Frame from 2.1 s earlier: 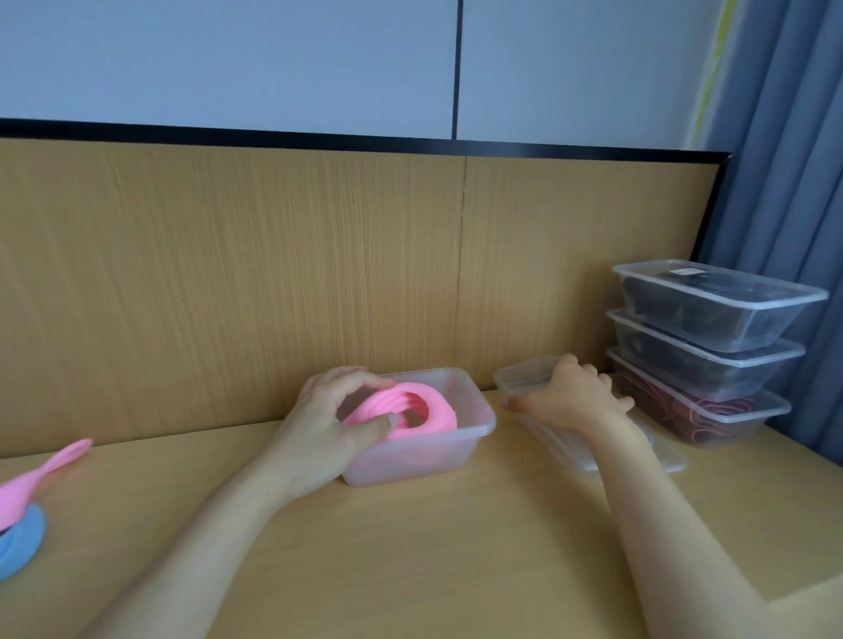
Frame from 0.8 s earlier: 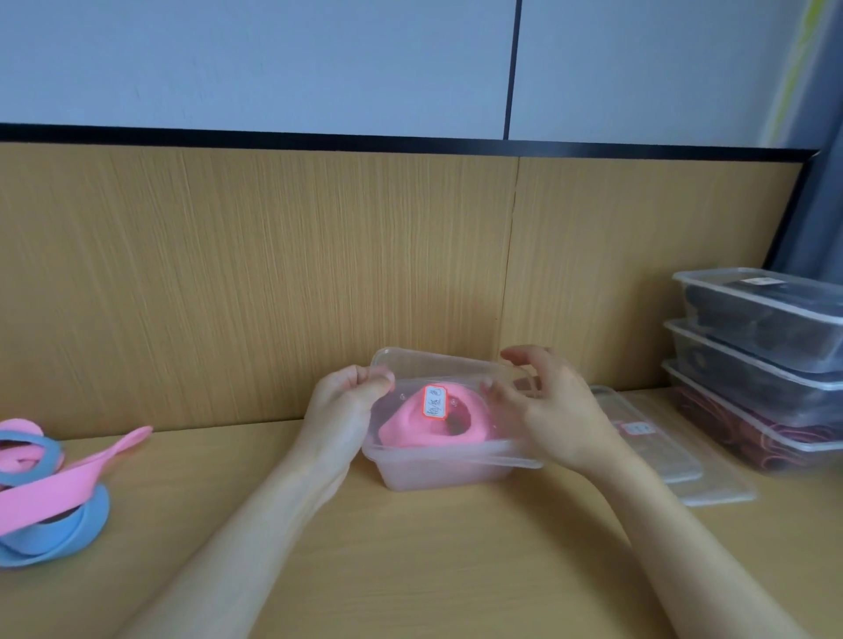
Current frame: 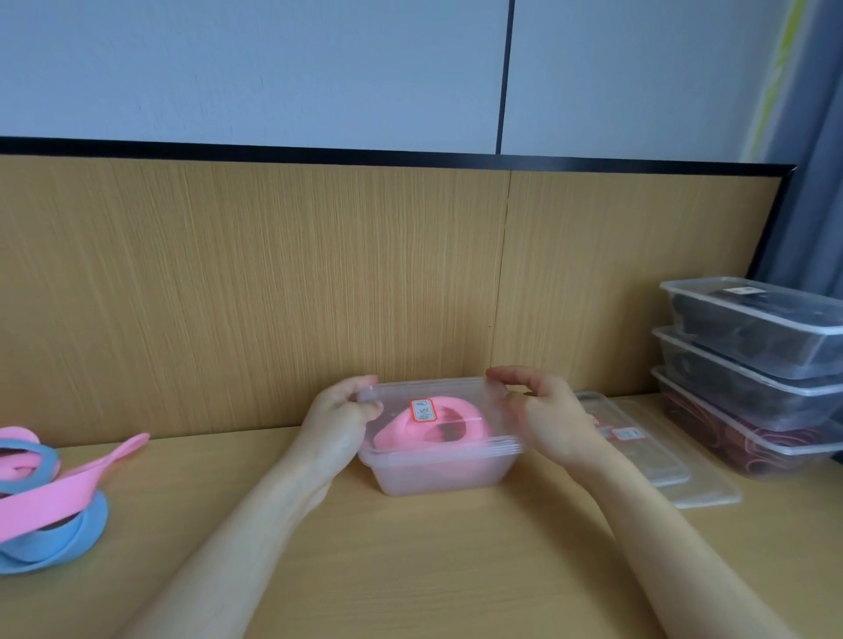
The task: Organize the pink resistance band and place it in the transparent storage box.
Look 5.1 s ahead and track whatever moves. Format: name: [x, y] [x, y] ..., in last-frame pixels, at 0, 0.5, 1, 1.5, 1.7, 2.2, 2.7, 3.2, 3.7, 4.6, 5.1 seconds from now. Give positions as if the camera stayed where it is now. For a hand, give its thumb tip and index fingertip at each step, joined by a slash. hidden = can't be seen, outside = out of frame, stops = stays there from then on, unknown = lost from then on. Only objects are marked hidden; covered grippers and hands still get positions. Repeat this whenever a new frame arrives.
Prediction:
transparent plastic box: [441, 457] [444, 455] [438, 456] [413, 444] [409, 444] [410, 445] [418, 425] [417, 412] [415, 396] [634, 279] [516, 429]
coiled pink resistance bands: [433, 426] [433, 426] [433, 426] [433, 426] [433, 426] [433, 426] [394, 401] [380, 396] [379, 389] [627, 272] [489, 445]
clear lid with label: [440, 412] [442, 416] [435, 417] [412, 407] [409, 408] [410, 413] [423, 393] [423, 380] [422, 370] [641, 240] [522, 387]
transparent plastic box: hidden hidden hidden hidden hidden hidden [421, 465] [417, 461] [417, 459] [429, 445] [366, 460]
left hand: [376, 404]/[383, 375] [430, 411]/[408, 375] [440, 439]/[412, 374] [402, 406]/[382, 366] [376, 391]/[382, 366] [369, 380]/[371, 360] [355, 368]/[383, 372] [347, 363]/[393, 368] [355, 376]/[386, 382] [374, 417]/[386, 389] [320, 431]/[351, 399]
right hand: [497, 384]/[486, 373] [497, 390]/[474, 375] [467, 400]/[449, 369] [404, 431]/[406, 368] [404, 454]/[407, 364] [405, 458]/[408, 376] [426, 435]/[428, 362] [431, 421]/[436, 352] [425, 415]/[437, 352] [624, 261]/[664, 223] [491, 392]/[548, 387]

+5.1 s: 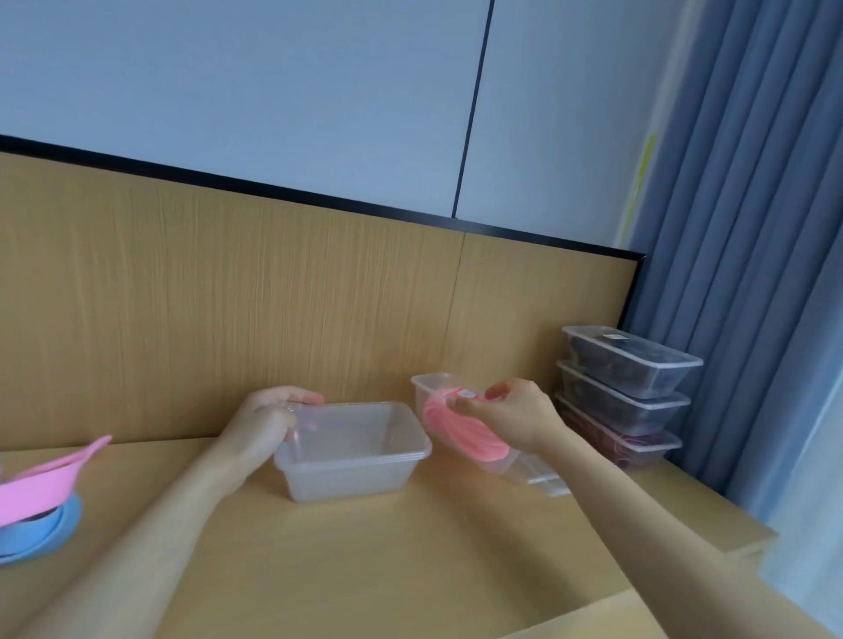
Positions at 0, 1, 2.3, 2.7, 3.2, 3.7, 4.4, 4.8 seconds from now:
transparent plastic box: [464, 430] [425, 423] hidden hidden hidden hidden hidden hidden
coiled pink resistance bands: [462, 427] [431, 421] hidden hidden hidden hidden hidden hidden
clear lid with label: [468, 398] [430, 402] hidden hidden hidden hidden hidden hidden
transparent plastic box: [352, 451] [328, 449] stops
pink resistance bands with loop handles: [34, 493] [34, 493] outside outside outside outside outside outside
left hand: [299, 432]/[325, 405] [256, 409]/[273, 402] outside outside outside outside outside/[20, 411] outside
right hand: [448, 400]/[484, 401] [420, 413]/[445, 407] [81, 456]/[50, 474] [127, 466]/[97, 407] [82, 412]/[64, 404] [51, 403]/[7, 403] [60, 403]/[22, 420] [102, 402]/[66, 425]

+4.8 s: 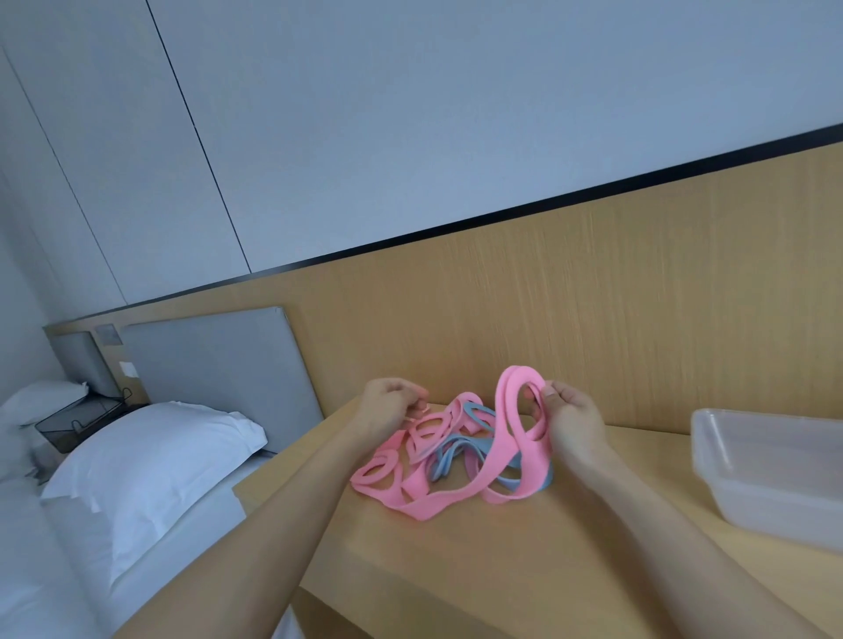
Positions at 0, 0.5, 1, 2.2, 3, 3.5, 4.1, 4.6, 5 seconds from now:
pink resistance bands with loop handles: [501, 455] [498, 459] [499, 458] [469, 449] [429, 377] [427, 326] [469, 289] [515, 276] [556, 278]
left hand: [411, 396]/[426, 402] [400, 475]/[422, 457] [416, 458]/[419, 456] [468, 359]/[478, 377] [440, 307]/[458, 304] [420, 220]/[432, 211] [452, 333]/[451, 325] [486, 260]/[500, 257] [518, 212]/[540, 209]
right hand: [543, 389]/[525, 403] [538, 394]/[521, 411] [539, 394]/[521, 410] [508, 388]/[488, 384] [467, 307]/[458, 287] [449, 226]/[443, 240] [476, 128]/[472, 147] [514, 70]/[514, 87] [554, 39]/[551, 64]

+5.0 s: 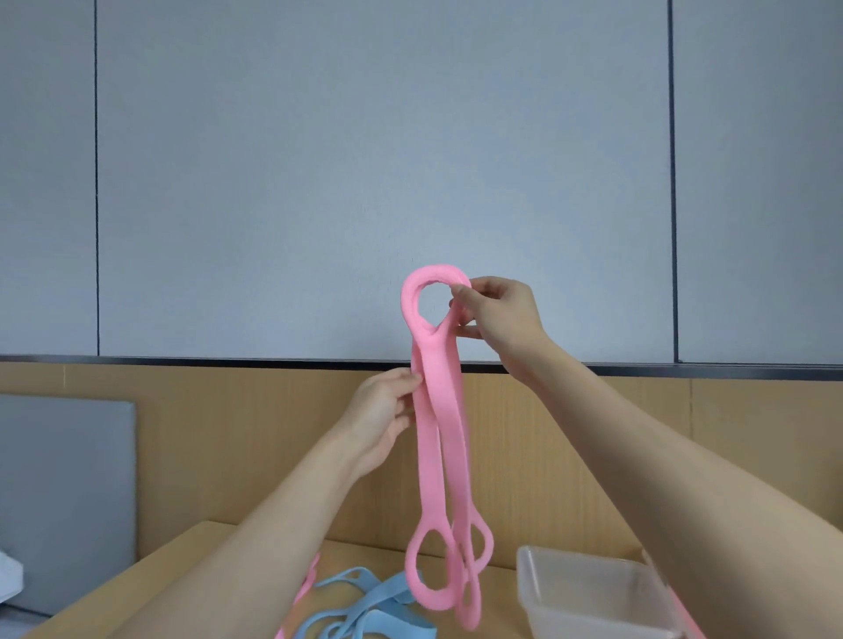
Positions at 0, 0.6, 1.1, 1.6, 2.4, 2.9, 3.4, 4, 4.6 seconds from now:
pink resistance bands with loop handles: [441, 435] [477, 438] [487, 440] [494, 445] [492, 452] [501, 435] [525, 415] [541, 455] [591, 501]
left hand: [420, 380]/[435, 382] [466, 371]/[491, 356] [485, 380]/[487, 363] [482, 358]/[494, 350] [496, 375]/[507, 378] [502, 548]/[515, 519] [480, 551]/[502, 538] [428, 464]/[433, 462] [523, 414]/[522, 411]
right hand: [457, 288]/[454, 300] [488, 288]/[482, 297] [509, 289]/[497, 297] [502, 292]/[495, 300] [487, 303]/[489, 279] [498, 273]/[495, 258] [561, 259]/[561, 247] [670, 376]/[675, 362] [635, 382]/[638, 361]

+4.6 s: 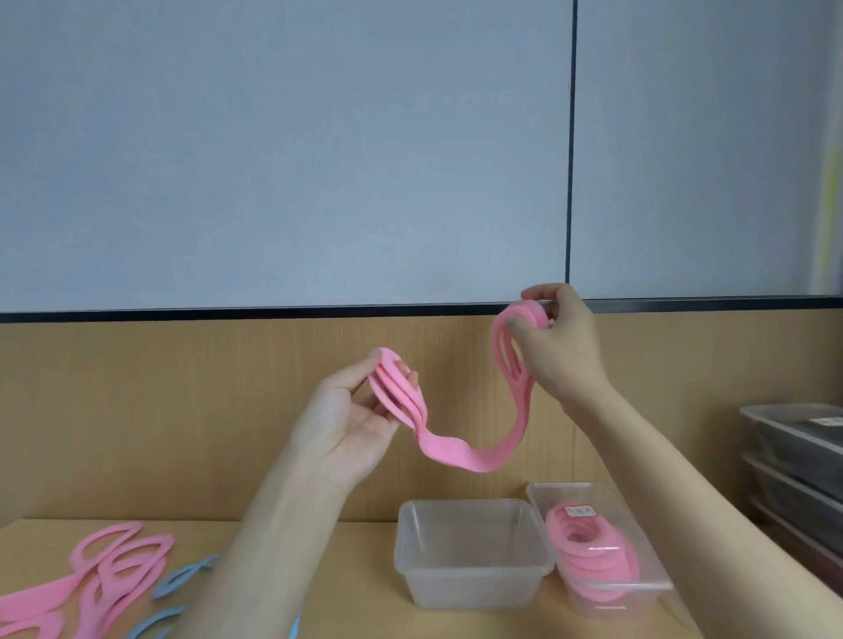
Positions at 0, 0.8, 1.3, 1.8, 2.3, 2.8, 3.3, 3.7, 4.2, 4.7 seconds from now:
pink resistance bands with loop handles: [468, 448] [477, 387] [507, 414] [495, 394] [493, 384] [487, 372] [487, 405] [470, 474] [469, 514] [451, 527]
left hand: [392, 357]/[396, 355] [465, 376]/[472, 340] [490, 385]/[475, 372] [495, 457]/[505, 428] [485, 440]/[487, 413] [474, 378]/[489, 378] [475, 410]/[470, 407] [459, 475]/[456, 452] [460, 508]/[454, 481] [451, 514]/[444, 505]
right hand: [520, 317]/[524, 294] [450, 346]/[468, 322] [486, 375]/[493, 341] [507, 347]/[497, 320] [505, 346]/[497, 328] [501, 355]/[495, 361] [505, 401]/[503, 399] [480, 459]/[492, 438] [471, 496]/[478, 478] [456, 513]/[472, 495]

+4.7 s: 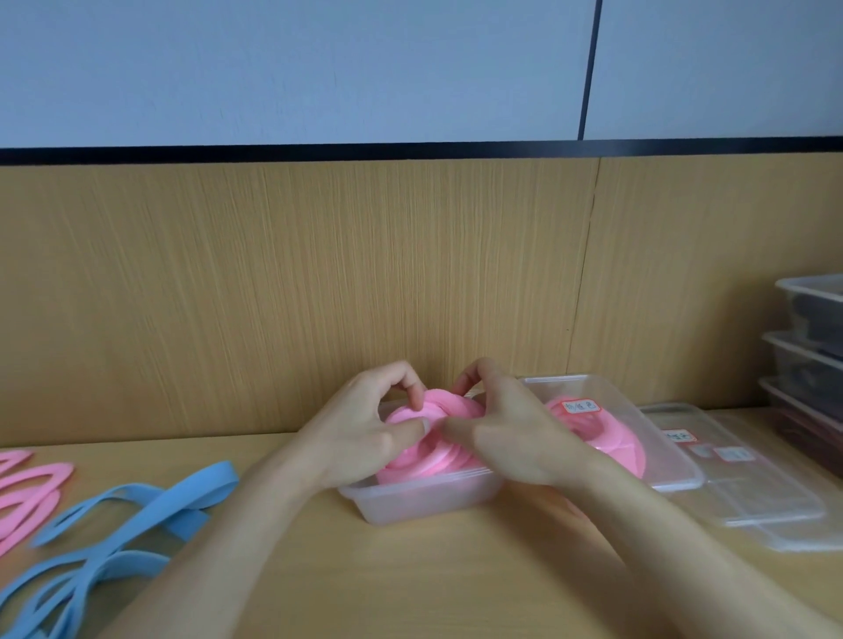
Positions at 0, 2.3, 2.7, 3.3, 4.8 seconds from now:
transparent plastic box: [428, 481] hidden [445, 490] [430, 493] [448, 490]
clear lid with label: [722, 461] [685, 405] [498, 388] [451, 424] [441, 450]
pink resistance bands with loop handles: [429, 437] hidden [455, 451] [433, 462] [433, 462]
right hand: [434, 419]/[453, 397] [612, 351]/[652, 341] [470, 440]/[461, 343] [453, 464]/[424, 391] [494, 461]/[448, 406]

